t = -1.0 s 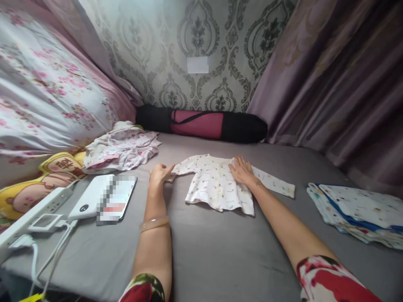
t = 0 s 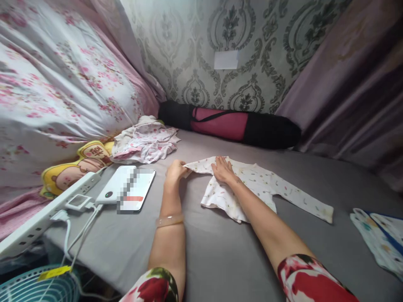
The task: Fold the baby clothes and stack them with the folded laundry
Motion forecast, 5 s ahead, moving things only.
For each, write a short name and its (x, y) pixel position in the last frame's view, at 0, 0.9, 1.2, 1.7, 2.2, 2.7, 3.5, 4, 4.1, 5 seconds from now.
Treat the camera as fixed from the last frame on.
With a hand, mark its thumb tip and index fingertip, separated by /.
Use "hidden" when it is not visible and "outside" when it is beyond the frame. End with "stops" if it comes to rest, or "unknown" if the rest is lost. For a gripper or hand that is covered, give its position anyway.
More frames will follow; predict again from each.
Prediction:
white patterned long-sleeve baby shirt: (242, 186) (242, 186) (242, 186) (242, 185) (242, 186) (241, 186) (239, 186) (241, 190) (241, 190) (248, 195)
right hand: (213, 164)/(217, 158) (213, 164)/(215, 158) (205, 163)/(209, 155) (203, 165)/(208, 158) unknown

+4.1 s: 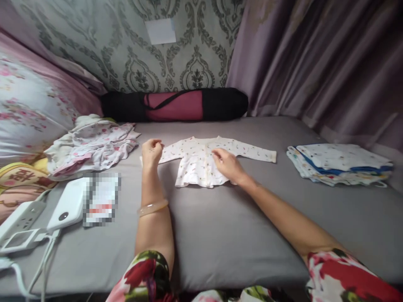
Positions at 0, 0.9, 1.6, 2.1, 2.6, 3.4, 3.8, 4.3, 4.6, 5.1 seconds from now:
left hand: (159, 145)/(162, 141) (178, 168)/(180, 170) (183, 176)/(180, 180) (176, 174)/(179, 168) (175, 174)/(178, 167) (198, 181)/(197, 169) stops
right hand: (215, 156)/(210, 152) (241, 176)/(241, 178) (240, 176)/(234, 171) (243, 176)/(237, 171) (245, 175)/(243, 177) (221, 187)/(214, 175) (211, 167)/(212, 157) (211, 161)/(215, 152) (206, 165)/(209, 154) (201, 170)/(203, 159)

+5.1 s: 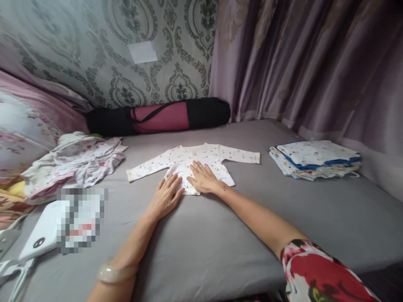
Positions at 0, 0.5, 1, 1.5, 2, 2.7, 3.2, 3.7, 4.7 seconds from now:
left hand: (183, 189)/(182, 178) (184, 179)/(184, 180) (217, 161)/(219, 157) (225, 164)/(220, 156) (226, 164)/(221, 156) (217, 154)/(219, 148) (225, 159)/(221, 146) (225, 156)/(221, 144) unknown
right hand: (188, 177)/(190, 166) (227, 160)/(221, 155) (230, 156)/(223, 156) (228, 160)/(222, 157) (254, 154)/(252, 152) (255, 145)/(254, 144) (249, 133)/(252, 134) (240, 133)/(243, 133) (223, 146)/(221, 144)

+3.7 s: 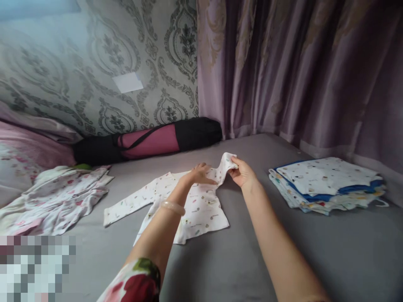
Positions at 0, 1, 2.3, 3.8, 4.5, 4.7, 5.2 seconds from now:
right hand: (230, 157)/(233, 157) (214, 171)/(211, 169) (202, 179)/(205, 170) (204, 181)/(205, 173) (191, 176)/(202, 167) (192, 176)/(203, 168) (179, 180)/(181, 176)

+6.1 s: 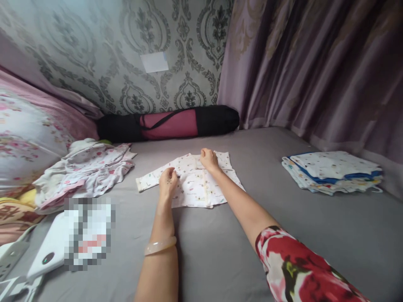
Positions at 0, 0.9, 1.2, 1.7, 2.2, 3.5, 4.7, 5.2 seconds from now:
left hand: (174, 172)/(175, 169) (160, 173)/(162, 172) (151, 178)/(144, 179) (147, 181)/(140, 183) unknown
right hand: (201, 153)/(199, 153) (194, 160)/(197, 154) (198, 163)/(201, 156) (187, 169)/(186, 160) (177, 170)/(178, 161) (210, 155)/(206, 145) (200, 163)/(200, 155) (196, 166)/(197, 159)

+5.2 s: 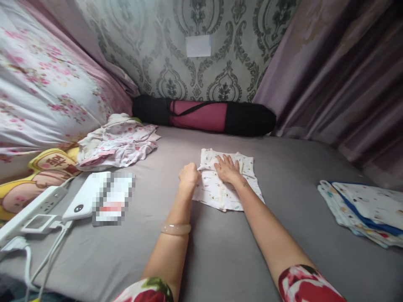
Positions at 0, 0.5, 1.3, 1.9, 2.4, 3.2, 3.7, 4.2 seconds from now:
left hand: (197, 171)/(197, 171) (199, 168)/(201, 167) (197, 167)/(197, 163) (205, 173)/(210, 166) (200, 169)/(203, 165) (203, 171)/(208, 164) (204, 170)/(207, 165) (201, 167)/(197, 166)
right hand: (216, 164)/(218, 157) (205, 150)/(206, 151) (213, 155)/(214, 149) (216, 166)/(215, 158) (202, 159)/(201, 151) (211, 161)/(212, 153) (247, 160)/(243, 155) (258, 193)/(259, 196)

